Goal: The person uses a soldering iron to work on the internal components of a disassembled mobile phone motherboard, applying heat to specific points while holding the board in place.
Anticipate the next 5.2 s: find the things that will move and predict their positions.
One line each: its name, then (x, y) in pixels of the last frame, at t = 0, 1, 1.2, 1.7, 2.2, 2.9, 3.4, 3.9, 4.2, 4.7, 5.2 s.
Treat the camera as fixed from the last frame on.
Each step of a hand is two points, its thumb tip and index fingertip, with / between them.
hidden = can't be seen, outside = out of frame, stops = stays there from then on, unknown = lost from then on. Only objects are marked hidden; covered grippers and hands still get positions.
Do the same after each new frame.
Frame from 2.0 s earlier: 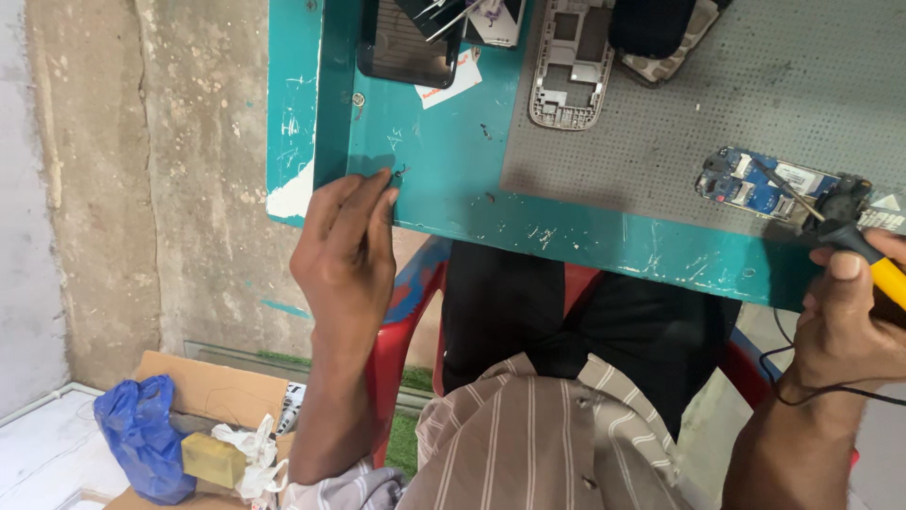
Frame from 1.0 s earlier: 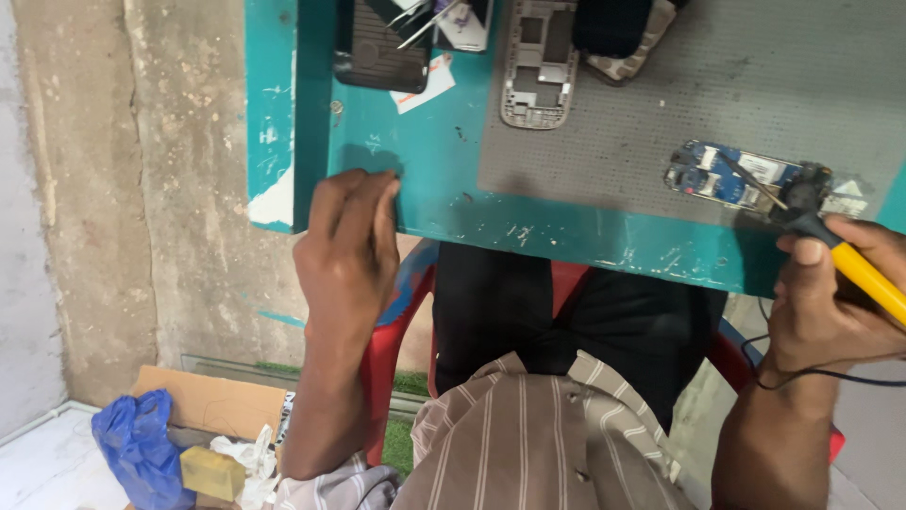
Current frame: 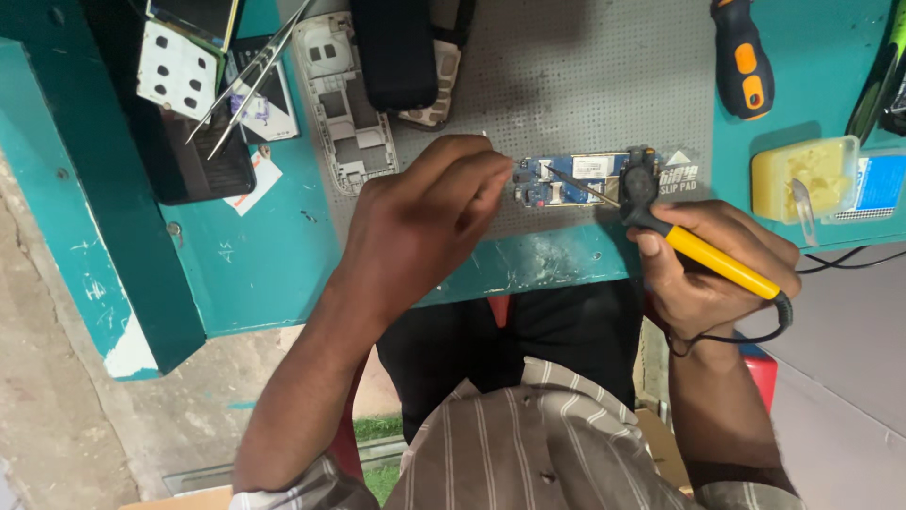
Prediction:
yellow-handled soldering iron: (671, 234) (660, 231) (656, 229) (654, 232) stops
left hand: (507, 180)/(499, 165) (504, 173)/(502, 145) (503, 175)/(504, 140) (497, 169)/(498, 120) (499, 170)/(506, 112) (496, 174)/(504, 115) (494, 172)/(503, 113) (494, 174)/(506, 115) (494, 176)/(503, 113) stops
right hand: (639, 219)/(665, 205) (629, 216)/(655, 203) (621, 216)/(651, 198) (619, 220)/(653, 210) (617, 222)/(651, 213) stops

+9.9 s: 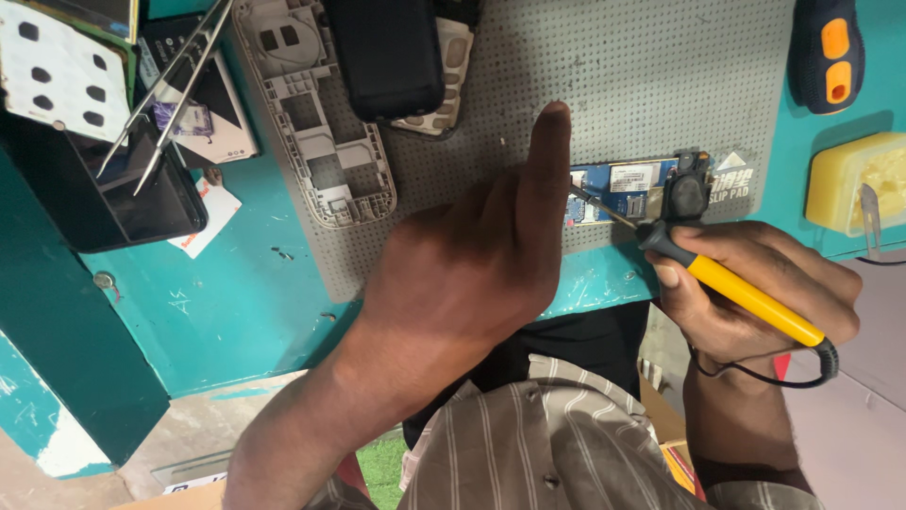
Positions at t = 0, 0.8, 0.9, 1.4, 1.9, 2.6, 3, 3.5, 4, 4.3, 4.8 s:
left hand: (535, 194)/(538, 113) (524, 191)/(541, 102) (523, 191)/(540, 105) (525, 185)/(539, 100) (524, 181)/(538, 101) (529, 183)/(540, 103) (528, 182)/(538, 101) (525, 186)/(539, 103) (521, 190)/(540, 101) (522, 191)/(538, 95) (512, 190)/(533, 96)

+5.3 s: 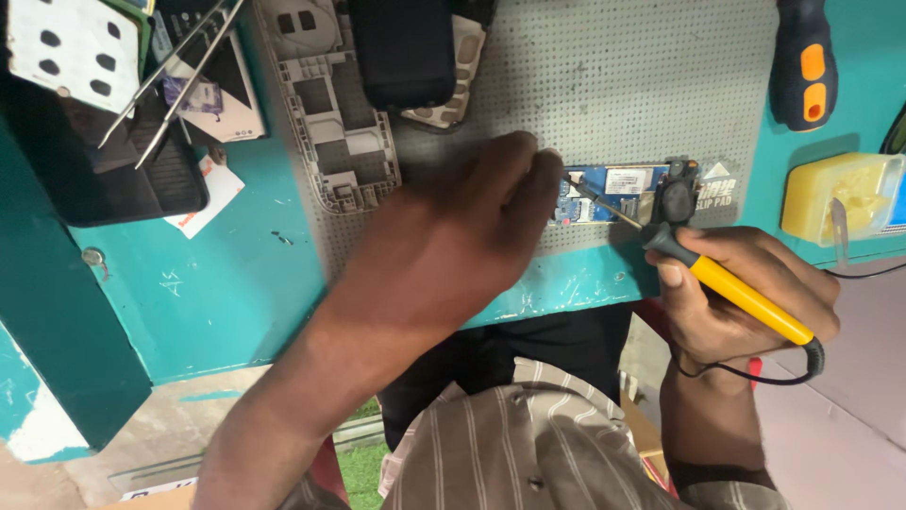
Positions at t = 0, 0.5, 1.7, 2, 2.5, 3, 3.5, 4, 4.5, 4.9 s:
yellow-handled soldering iron: (695, 262) (694, 269) (763, 288) (750, 339) (742, 356) (726, 336) (722, 325) (733, 359) (715, 343) (718, 338)
tiny dark component with wire leads: hidden hidden hidden (653, 350) (638, 347) (631, 350) (626, 349) stops
left hand: (513, 203)/(528, 166) (503, 208)/(518, 168) (604, 317)/(607, 290) (618, 372)/(628, 348) (623, 392)/(631, 368) (611, 392)/(633, 366) (608, 388)/(624, 366) (604, 389)/(625, 365) (598, 384)/(626, 364) (611, 395)/(630, 365)
right hand: (659, 250)/(688, 231) (656, 257)/(690, 239) (694, 283)/(752, 267) (643, 347)/(719, 330) (643, 343)/(741, 350) (644, 340)/(736, 330) (640, 336)/(735, 324) (635, 356)/(720, 351) (634, 343)/(730, 340) (637, 339)/(732, 331)

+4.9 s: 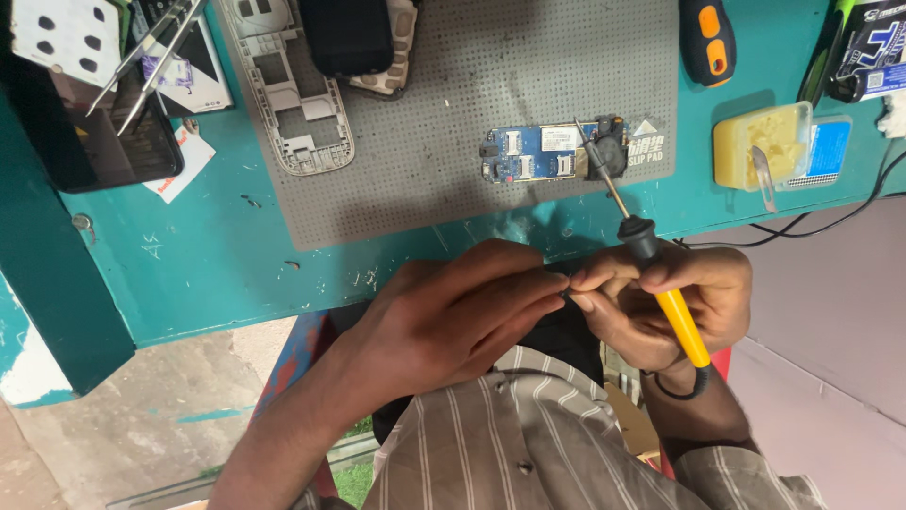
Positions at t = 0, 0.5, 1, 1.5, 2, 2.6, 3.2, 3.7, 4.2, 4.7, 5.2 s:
yellow-handled soldering iron: (654, 272) (650, 274) (654, 231) (625, 232) (617, 225) (633, 250) (633, 246) (634, 245) (627, 241) (624, 237) (618, 234)
tiny dark component with wire leads: (568, 288) (559, 282) (467, 183) hidden hidden hidden hidden hidden hidden hidden hidden
left hand: (554, 319)/(559, 279) (542, 301)/(537, 271) (455, 198)/(447, 175) (451, 175)/(433, 146) (436, 155)/(424, 115) (446, 136)/(453, 98) (442, 142)/(455, 100) (442, 134)/(441, 96) (445, 139)/(443, 95) (440, 154)/(443, 106) (456, 122)/(443, 102)
right hand: (589, 288)/(662, 262) (588, 293)/(654, 267) (623, 241)/(652, 196) (604, 221)/(622, 208) (595, 212)/(614, 195) (612, 253)/(629, 219) (613, 251)/(629, 215) (612, 250)/(630, 216) (608, 240)/(622, 208) (606, 237)/(620, 207) (604, 231)/(616, 200)

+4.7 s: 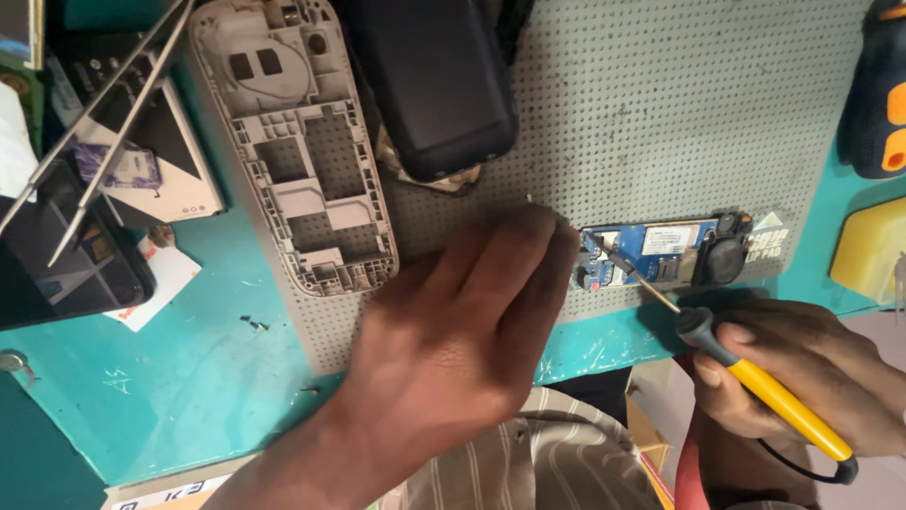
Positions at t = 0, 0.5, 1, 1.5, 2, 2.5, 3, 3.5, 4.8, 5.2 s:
left hand: (536, 296)/(552, 233) (572, 263)/(563, 245) (562, 272)/(563, 261) (566, 277)/(569, 273) (596, 288)/(593, 257) (551, 279)/(588, 245) (551, 272)/(573, 236) (556, 278)/(568, 240) (561, 277)/(562, 236) (564, 277)/(563, 240)
right hand: (701, 347)/(736, 326) (704, 346)/(736, 322) (719, 335)/(747, 319) (716, 337)/(746, 322) (713, 334)/(743, 324) (712, 336)/(742, 321) (709, 336)/(735, 319) (708, 336)/(738, 316) (713, 337)/(736, 326) (715, 341)/(741, 326)

